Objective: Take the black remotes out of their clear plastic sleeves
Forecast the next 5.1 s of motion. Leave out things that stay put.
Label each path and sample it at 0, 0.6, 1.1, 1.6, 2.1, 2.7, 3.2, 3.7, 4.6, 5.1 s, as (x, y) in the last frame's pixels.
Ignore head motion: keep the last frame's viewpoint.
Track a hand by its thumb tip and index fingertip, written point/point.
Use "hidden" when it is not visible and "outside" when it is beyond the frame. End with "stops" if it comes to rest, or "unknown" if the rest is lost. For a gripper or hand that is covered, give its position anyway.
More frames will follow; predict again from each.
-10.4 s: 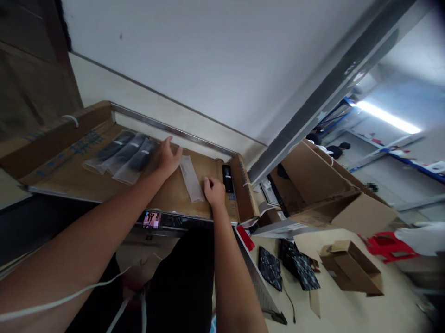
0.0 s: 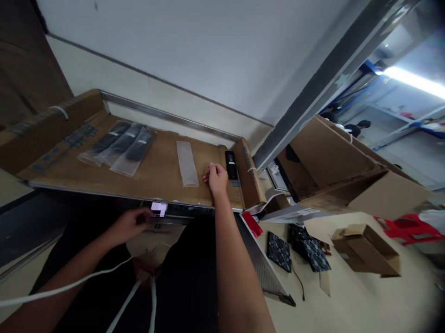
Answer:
black remote: (138, 146) (138, 146) (141, 148) (157, 156) (157, 158) (132, 148) (139, 153) (155, 157) (150, 157) (151, 174)
clear plastic sleeve: (134, 152) (134, 152) (139, 152) (154, 158) (153, 159) (127, 153) (136, 166) (153, 166) (148, 167) (149, 183)
left hand: (148, 223)/(152, 219) (143, 164)/(146, 157) (149, 157)/(142, 146) (155, 163)/(150, 151) (157, 166)/(150, 155) (142, 152)/(136, 151) (150, 157)/(151, 152) (163, 156)/(163, 155) (160, 155)/(161, 156) (140, 142)/(153, 153)
right hand: (210, 163)/(208, 170) (211, 164)/(209, 170) (209, 164)/(208, 170) (210, 165)/(208, 169) (210, 166)/(209, 169) (211, 165)/(209, 169) (211, 166)/(210, 169) (212, 163)/(211, 171) (158, 193)/(169, 202) (164, 204)/(168, 214)

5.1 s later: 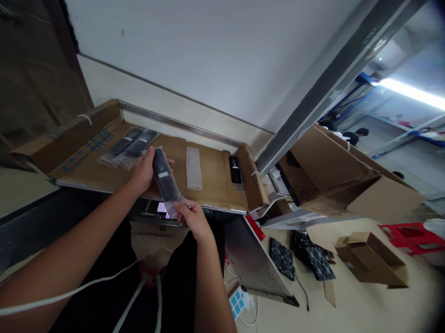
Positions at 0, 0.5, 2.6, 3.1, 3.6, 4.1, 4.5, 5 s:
black remote: (164, 176) (169, 180) (225, 197) (221, 166) (216, 157) (223, 160) (220, 165) (223, 168)
clear plastic sleeve: (167, 182) (172, 187) (168, 167) (167, 170) (166, 168) (166, 168) (166, 171) (167, 172)
left hand: (154, 147)/(165, 156) (155, 148)/(166, 158) (153, 139)/(156, 145) (163, 140)/(163, 148) (170, 141)/(167, 142) (161, 144)/(164, 142) stops
right hand: (175, 203)/(177, 213) (186, 201)/(178, 206) (220, 208)/(220, 206) (212, 171)/(216, 173) (215, 167)/(220, 160) (219, 164)/(230, 156) (217, 166)/(221, 162) (220, 170)/(220, 166)

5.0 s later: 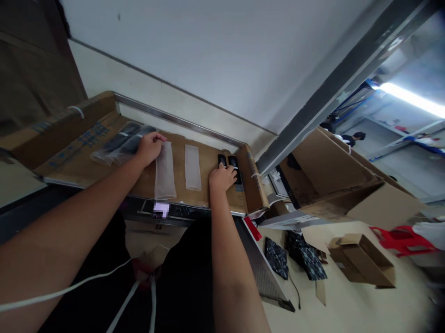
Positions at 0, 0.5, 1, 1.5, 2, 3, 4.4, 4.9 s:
clear plastic sleeve: (165, 170) (165, 170) (165, 171) (164, 171) (164, 171) (170, 160) stops
black remote in clear sleeve: (131, 145) (131, 145) (131, 145) (131, 145) (131, 145) (131, 145) (137, 144) (139, 152)
left hand: (160, 142)/(166, 140) (160, 141)/(165, 141) (160, 141)/(165, 141) (159, 142)/(164, 141) (162, 141)/(168, 139) (184, 158)/(176, 148) (148, 143)/(132, 139) (151, 156)/(137, 144)
right hand: (220, 170)/(220, 165) (225, 169)/(226, 166) (227, 169)/(226, 164) (223, 166)/(221, 161) (206, 165)/(205, 171) (209, 165)/(207, 172) (202, 165)/(203, 176) (203, 165)/(205, 176)

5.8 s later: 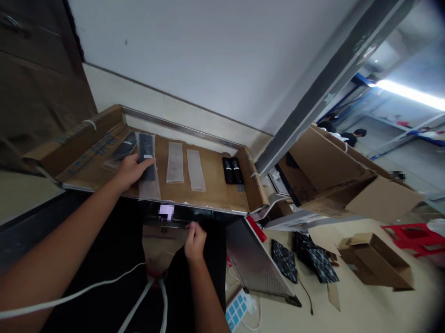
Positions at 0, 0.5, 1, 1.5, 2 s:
right hand: (196, 217)/(188, 222) (190, 217)/(184, 214) unknown

